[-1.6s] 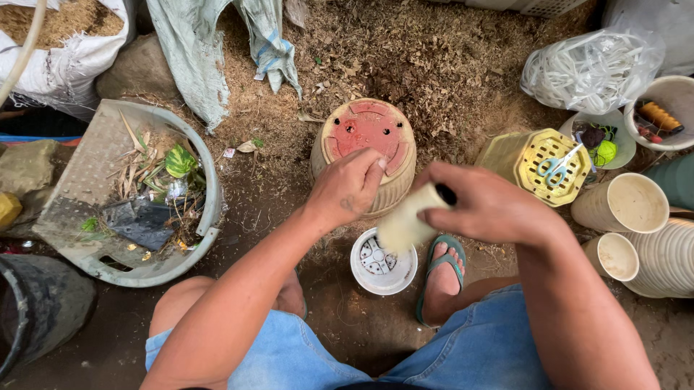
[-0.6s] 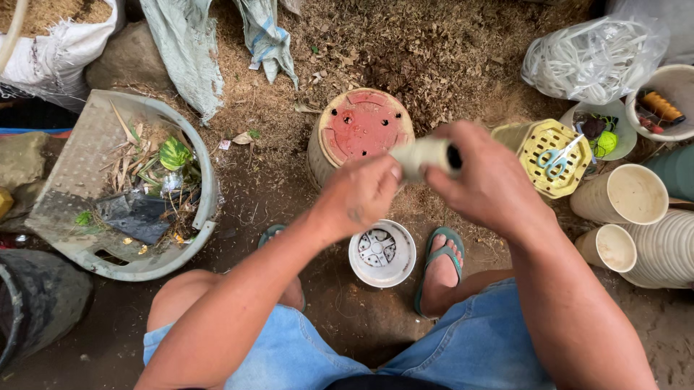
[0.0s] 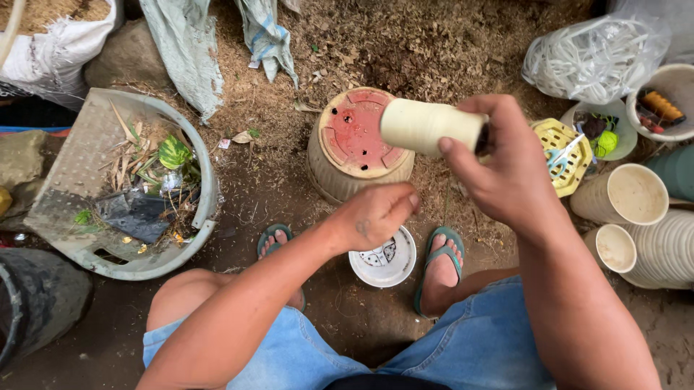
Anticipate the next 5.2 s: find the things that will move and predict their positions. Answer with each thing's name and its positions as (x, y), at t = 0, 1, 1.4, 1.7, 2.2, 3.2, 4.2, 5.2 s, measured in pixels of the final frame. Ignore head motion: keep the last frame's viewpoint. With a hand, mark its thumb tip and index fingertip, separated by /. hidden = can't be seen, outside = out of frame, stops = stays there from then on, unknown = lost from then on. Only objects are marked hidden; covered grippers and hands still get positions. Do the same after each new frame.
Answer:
cream thread spool: (432, 128) (419, 131) (429, 125) (414, 206) (412, 203) (429, 145) (410, 241) (410, 161)
left hand: (407, 199)/(408, 208) (410, 203)/(410, 210) (395, 192)/(397, 204) (377, 154)/(383, 162) (382, 166)/(385, 182) (406, 203)/(408, 212) (406, 191)/(400, 197) (416, 210)/(417, 208)
right hand: (438, 148)/(453, 115) (431, 157)/(443, 120) (433, 148)/(451, 117) (430, 201)/(429, 179) (430, 205)/(428, 175) (437, 166)/(447, 130) (428, 227)/(414, 197) (440, 176)/(446, 133)

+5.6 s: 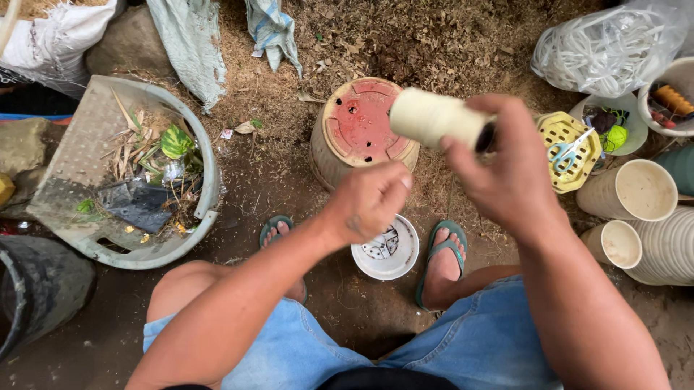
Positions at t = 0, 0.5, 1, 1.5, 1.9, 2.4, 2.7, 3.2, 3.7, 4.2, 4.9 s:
cream thread spool: (440, 121) (430, 165) (436, 153) (409, 154) (371, 166) (383, 199) (370, 161) (375, 160) (372, 147) (379, 157) (369, 219)
left hand: (404, 179)/(401, 189) (415, 200)/(415, 200) (421, 211)/(426, 214) (369, 175)/(367, 123) (322, 127)/(364, 142) (353, 157)/(370, 161) (353, 153)/(342, 151) (350, 144)/(341, 143) (346, 127)/(344, 129) (343, 128)/(358, 147) (363, 184)/(346, 177)
right hand: (445, 157)/(462, 119) (457, 173)/(455, 137) (474, 150)/(468, 124) (454, 144)/(444, 117) (386, 211)/(383, 216) (374, 221)/(368, 210) (402, 213)/(386, 208) (393, 217)/(381, 220) (381, 220)/(375, 221) (377, 220)/(373, 223) (405, 183)/(400, 185)

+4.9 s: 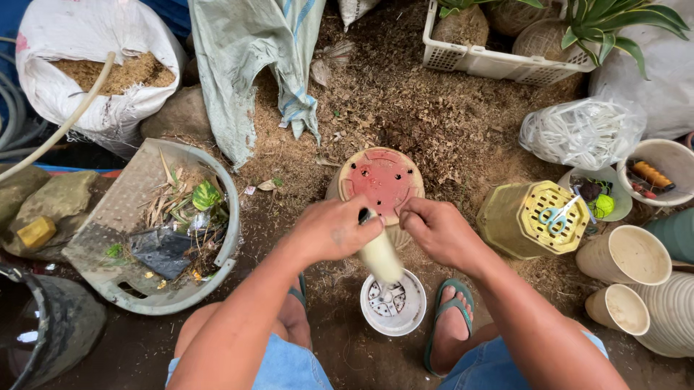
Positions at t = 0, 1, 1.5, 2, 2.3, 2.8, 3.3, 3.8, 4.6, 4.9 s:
cream thread spool: (378, 249) (373, 244) (383, 235) (376, 236) (389, 220) (385, 221) (392, 211) (394, 217) (377, 184) (382, 241)
left hand: (374, 217)/(359, 213) (371, 215)/(357, 214) (374, 210)/(361, 203) (369, 205)/(352, 199) (369, 176)/(384, 194) (361, 174)/(379, 197) (360, 167)/(380, 192) (370, 175)/(387, 193) (360, 174)/(348, 172) (373, 205)/(360, 208)
right hand: (410, 218)/(405, 221) (405, 219)/(401, 226) (414, 206)/(412, 216) (408, 217)/(400, 223) (388, 236)/(382, 235) (384, 239)/(378, 236) (380, 247)/(375, 244) (383, 237)/(379, 236) (396, 236)/(387, 239) (408, 210)/(403, 215)

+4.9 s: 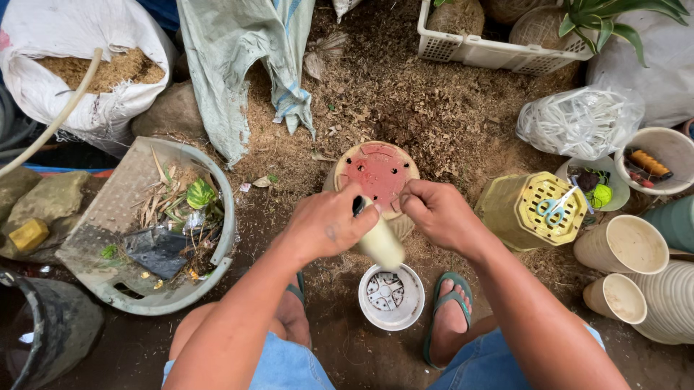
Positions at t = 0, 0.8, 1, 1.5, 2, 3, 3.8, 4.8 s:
cream thread spool: (378, 237) (384, 184) (375, 235) (387, 239) (387, 230) (385, 243) (373, 174) (384, 188)
left hand: (370, 201)/(356, 204) (346, 155)/(368, 169) (367, 201)/(352, 202) (366, 186)/(373, 204) (367, 184)/(376, 200) (370, 196)/(378, 209) (348, 153)/(349, 158) (357, 158)/(365, 169)
right hand: (406, 205)/(400, 210) (372, 245)/(367, 245) (398, 208)/(395, 212) (388, 220)/(384, 211) (378, 244)/(375, 237) (392, 224)/(386, 221) (376, 243)/(372, 244) (370, 249)/(370, 248)

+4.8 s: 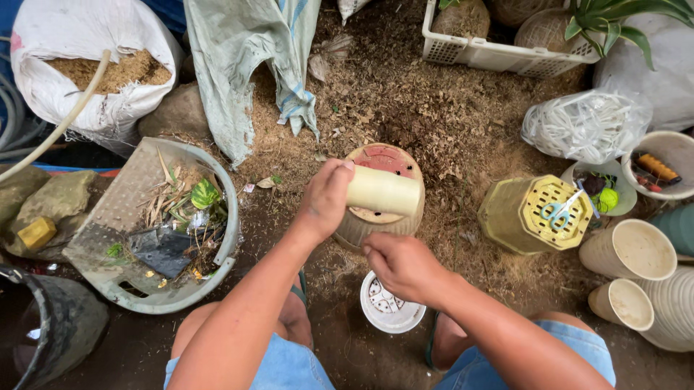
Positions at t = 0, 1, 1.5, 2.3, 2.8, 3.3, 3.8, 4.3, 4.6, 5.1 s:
cream thread spool: (381, 191) (375, 191) (375, 197) (366, 221) (363, 211) (363, 209) (368, 218) (371, 213) (380, 239) (381, 194)
left hand: (354, 162)/(362, 172) (345, 162)/(356, 177) (346, 165)/(363, 184) (358, 202)/(343, 191) (356, 194)/(336, 189) (354, 194)/(339, 190) (360, 198)/(343, 189) (363, 195)/(346, 188) (364, 188)/(376, 208) (342, 162)/(360, 177)
right hand: (368, 251)/(368, 250) (369, 253)/(369, 254) (365, 264)/(364, 256) (398, 213)/(394, 216) (395, 222)/(386, 230) (393, 225)/(385, 229) (390, 223)/(382, 231) (399, 220)/(390, 226) (378, 241)/(371, 225) (376, 238)/(370, 236)

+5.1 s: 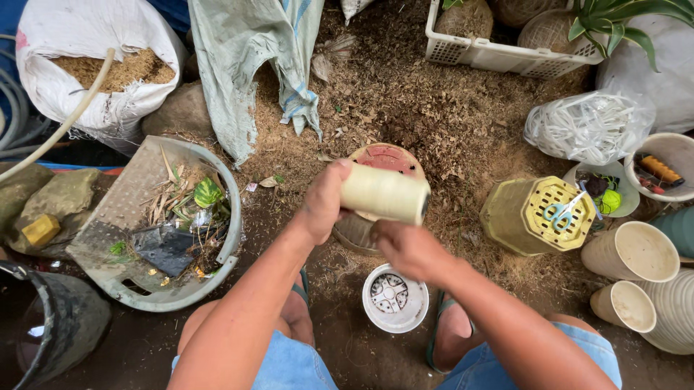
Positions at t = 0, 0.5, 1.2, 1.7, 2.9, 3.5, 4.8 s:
cream thread spool: (384, 194) (383, 199) (379, 249) (381, 246) (381, 185) (389, 229) (375, 175)
left hand: (346, 162)/(363, 177) (354, 165)/(372, 181) (371, 205)/(365, 214) (372, 211)/(362, 216) (351, 163)/(364, 176) (368, 186)/(382, 199) (345, 152)/(356, 170)
right hand: (379, 238)/(372, 236) (368, 261)/(367, 255) (401, 212)/(397, 215) (404, 213)/(399, 219) (373, 244)/(371, 241) (388, 217)/(381, 212) (372, 244)/(369, 242)

